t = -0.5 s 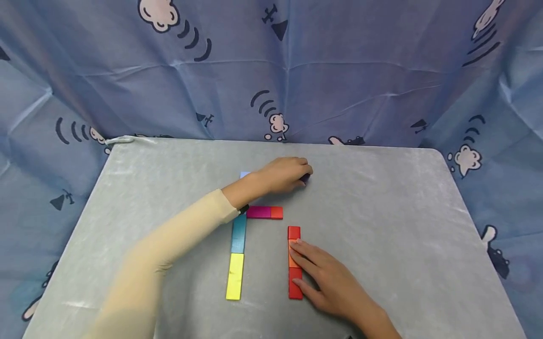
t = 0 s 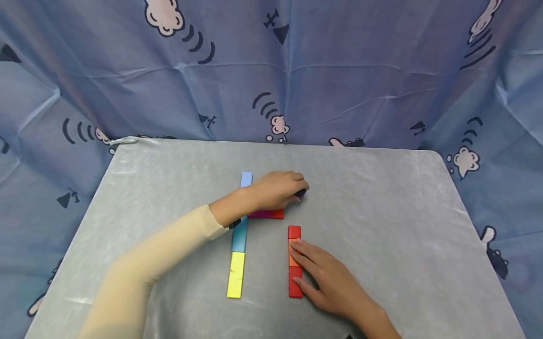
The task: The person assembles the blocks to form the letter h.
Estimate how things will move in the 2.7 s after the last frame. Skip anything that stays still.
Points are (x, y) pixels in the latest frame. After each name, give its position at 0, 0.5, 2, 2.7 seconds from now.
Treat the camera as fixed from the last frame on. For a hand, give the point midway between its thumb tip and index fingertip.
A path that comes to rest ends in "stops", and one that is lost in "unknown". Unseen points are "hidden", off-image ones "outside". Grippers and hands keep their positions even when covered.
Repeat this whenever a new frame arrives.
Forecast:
dark purple block: (300, 193) (297, 206) (296, 220) hidden
left hand: (311, 196) (308, 209) (304, 219) unknown

